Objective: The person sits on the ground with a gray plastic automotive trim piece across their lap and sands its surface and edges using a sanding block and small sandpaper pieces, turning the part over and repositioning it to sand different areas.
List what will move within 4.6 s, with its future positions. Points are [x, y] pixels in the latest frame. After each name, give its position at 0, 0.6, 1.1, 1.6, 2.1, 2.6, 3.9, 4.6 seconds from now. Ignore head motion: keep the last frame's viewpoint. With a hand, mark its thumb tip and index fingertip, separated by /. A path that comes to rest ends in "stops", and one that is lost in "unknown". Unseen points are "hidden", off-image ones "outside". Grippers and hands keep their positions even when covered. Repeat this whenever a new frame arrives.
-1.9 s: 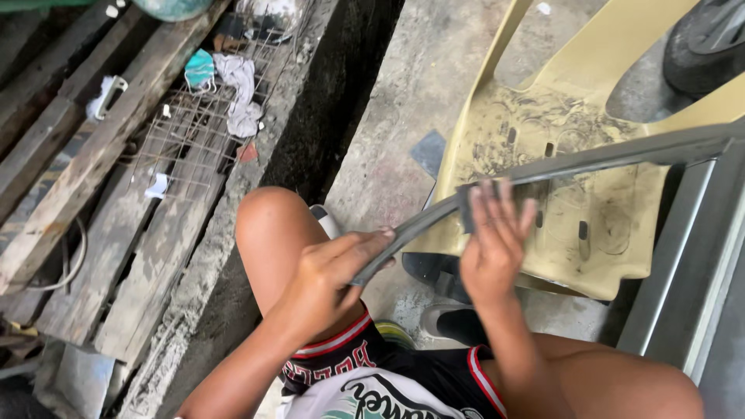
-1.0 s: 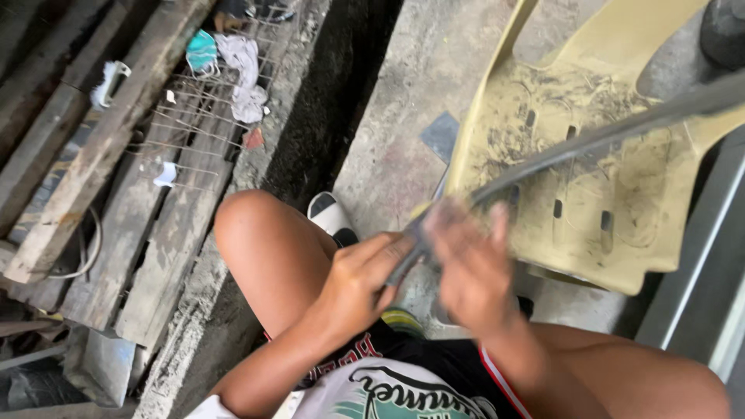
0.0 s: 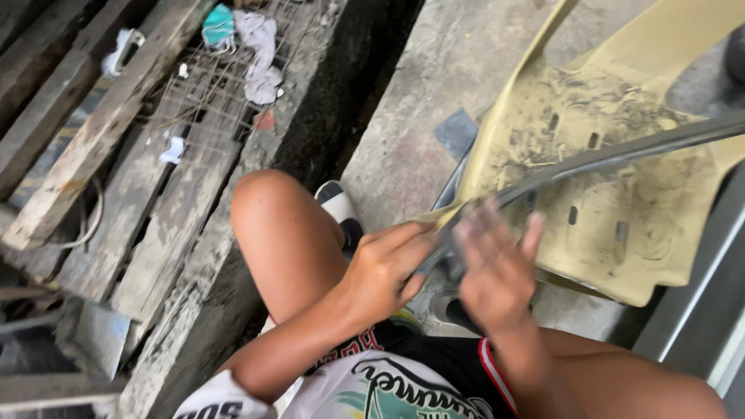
gray plastic mud flap trim piece: [594, 159] [604, 159] [627, 166] [639, 177] [678, 177] [560, 150] [531, 158] [540, 158]
gray and yellow sandpaper block: [459, 233] [635, 160] [663, 151] [721, 170] [582, 192] [695, 331] [612, 127] [636, 180]
left hand: [422, 272]/[441, 232] [442, 267]/[457, 230] [446, 269]/[470, 230] [436, 297]/[489, 239] [468, 273]/[503, 228] [408, 263]/[453, 244] [439, 266]/[442, 264] [436, 268]/[440, 261]
right hand: [482, 248]/[465, 220] [649, 166]/[634, 154] [643, 175]/[621, 147] [692, 206]/[673, 163] [586, 228]/[584, 189] [687, 339]/[701, 327] [609, 132]/[607, 100] [641, 195]/[640, 169]

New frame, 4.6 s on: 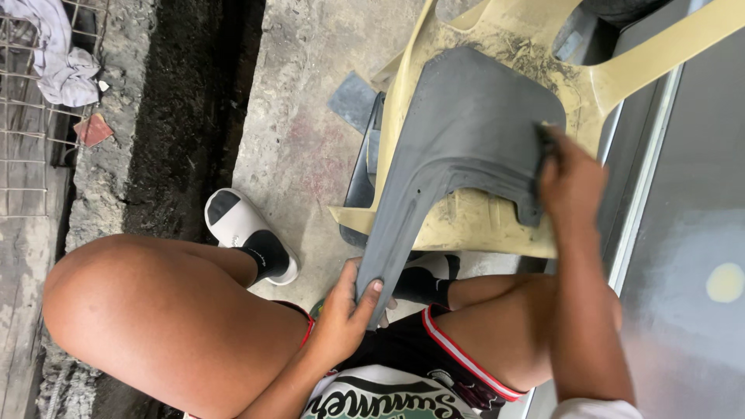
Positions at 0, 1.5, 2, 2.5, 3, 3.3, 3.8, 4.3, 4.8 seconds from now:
gray and yellow sandpaper block: [545, 140] [439, 208] [457, 211] [447, 174] [438, 183] [433, 183] [446, 199] [440, 193] [431, 187]
left hand: [378, 282]/[379, 267] [374, 276]/[378, 262] [378, 277]/[382, 261] [378, 281]/[382, 268] [377, 281]/[381, 268] [372, 278]/[382, 268] [359, 274]/[384, 275] [364, 274]/[382, 274] [370, 273]/[380, 274]
right hand: [551, 155]/[547, 128] [442, 203]/[452, 179] [457, 203]/[454, 181] [427, 181]/[459, 145] [422, 199]/[459, 154] [417, 201]/[460, 152] [432, 209]/[451, 166] [422, 207]/[452, 158] [414, 205]/[439, 150]

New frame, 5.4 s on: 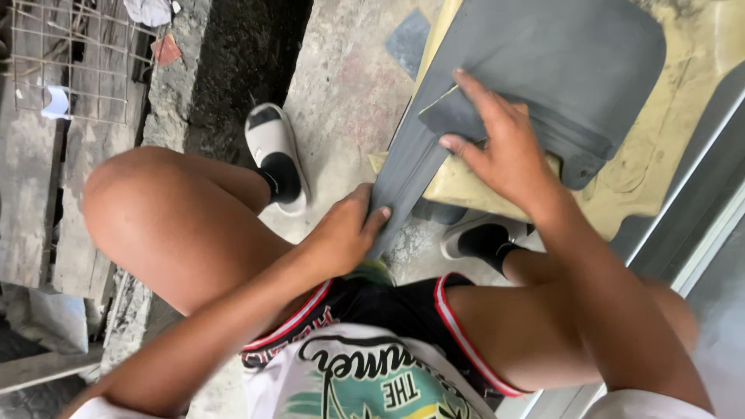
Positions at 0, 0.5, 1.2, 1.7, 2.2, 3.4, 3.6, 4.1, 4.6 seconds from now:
gray plastic mud flap trim piece: [524, 68] [500, 61] [501, 64] [510, 63] [502, 68] [515, 64] [516, 56] stops
gray and yellow sandpaper block: [456, 115] [452, 114] [445, 105] [453, 81] [453, 125] [612, 91] [528, 115] [530, 116] [505, 97]
left hand: [384, 201]/[373, 190] [397, 161]/[393, 139] [394, 168]/[403, 127] [394, 168]/[404, 125] [394, 168]/[400, 124] [396, 163]/[407, 113] [389, 162]/[436, 96] stops
right hand: [432, 140]/[452, 70] [439, 138]/[462, 69] [422, 133]/[460, 68] [434, 102]/[479, 46] [436, 134]/[463, 85] [587, 89]/[591, 75] [555, 138]/[539, 113] [538, 132]/[535, 111] [515, 101]/[517, 92]

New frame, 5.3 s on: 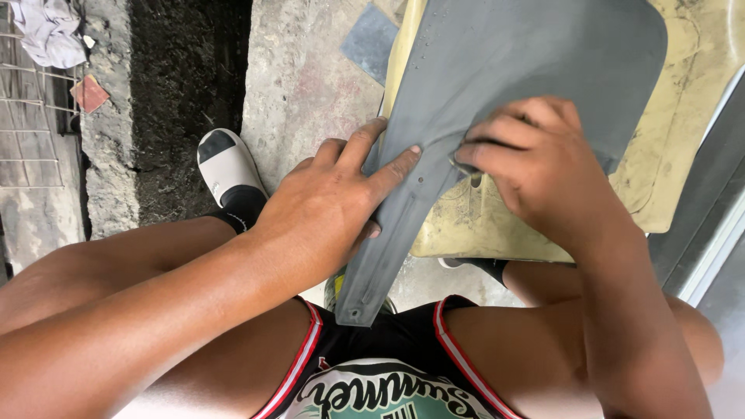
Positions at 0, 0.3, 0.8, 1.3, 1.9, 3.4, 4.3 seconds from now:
gray and yellow sandpaper block: [468, 161] [485, 151] [482, 142] [484, 155] [462, 196] [468, 183] [487, 158]
right hand: [500, 154]/[479, 153] [483, 176]/[460, 171] [475, 183]/[444, 172] [511, 177]/[477, 155] [487, 203]/[457, 173] [486, 203]/[449, 180] [497, 193]/[470, 163]

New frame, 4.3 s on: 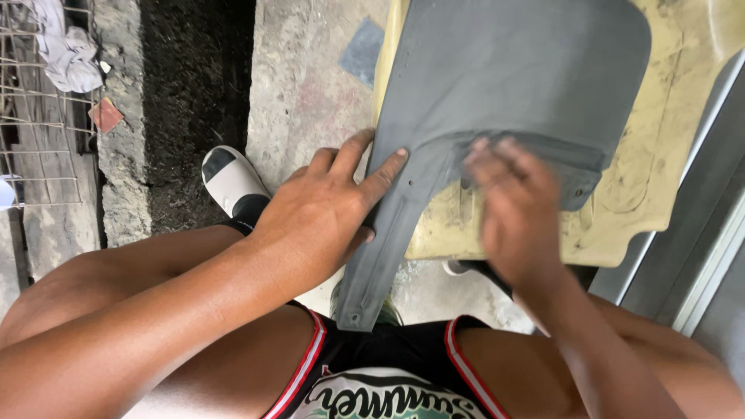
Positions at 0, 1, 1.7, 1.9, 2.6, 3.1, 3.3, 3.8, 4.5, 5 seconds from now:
gray and yellow sandpaper block: [480, 163] [495, 164] [605, 177] [508, 160] [422, 173] [419, 168] [609, 31] outside [401, 112] [398, 179]
left hand: [361, 236]/[398, 152] [361, 237]/[404, 148] [359, 243]/[402, 154] [359, 242]/[402, 161] [367, 238]/[356, 186] [377, 231]/[359, 220] [374, 228]/[359, 218] [370, 232]/[358, 220] [370, 230]/[356, 215] [375, 232]/[356, 228]
right hand: [491, 196]/[463, 168] [498, 198]/[494, 157] [581, 201]/[579, 158] [501, 195]/[501, 147] [423, 199]/[394, 163] [410, 204]/[372, 165] [562, 32]/outside outside [417, 139]/[370, 99] [404, 213]/[373, 180]

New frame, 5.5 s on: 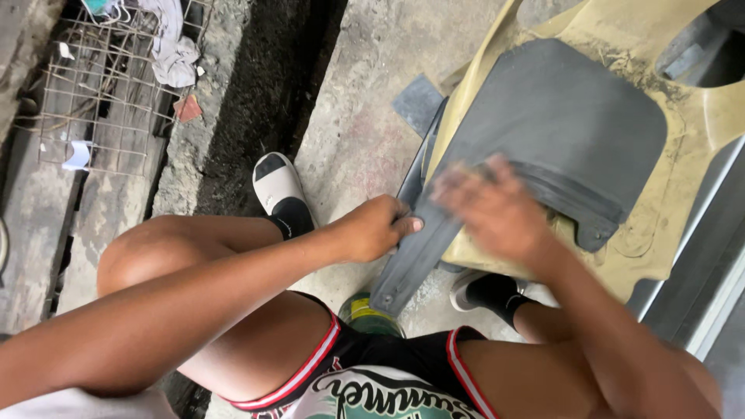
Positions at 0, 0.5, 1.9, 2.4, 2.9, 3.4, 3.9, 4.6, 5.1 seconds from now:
gray plastic mud flap trim piece: [530, 142] [543, 128] [545, 120] [533, 139] [537, 140] [536, 140] [526, 143] [525, 144] [538, 132]
gray and yellow sandpaper block: [463, 186] [486, 146] [461, 233] [509, 178] [513, 176] [516, 176] [489, 199] [413, 278] [534, 163]
left hand: [419, 226]/[404, 235] [422, 248]/[424, 239] [418, 233]/[423, 234] [414, 237]/[419, 236] [416, 235]/[422, 236] [416, 234]/[416, 236] [418, 235]/[420, 235] [426, 227]/[425, 220] [421, 255]/[430, 231]
right hand: [470, 207]/[431, 189] [492, 170]/[455, 140] [480, 251]/[451, 233] [500, 211]/[490, 196] [502, 209]/[489, 196] [517, 213]/[499, 196] [484, 240]/[475, 226] [409, 314]/[397, 308] [529, 186]/[509, 181]

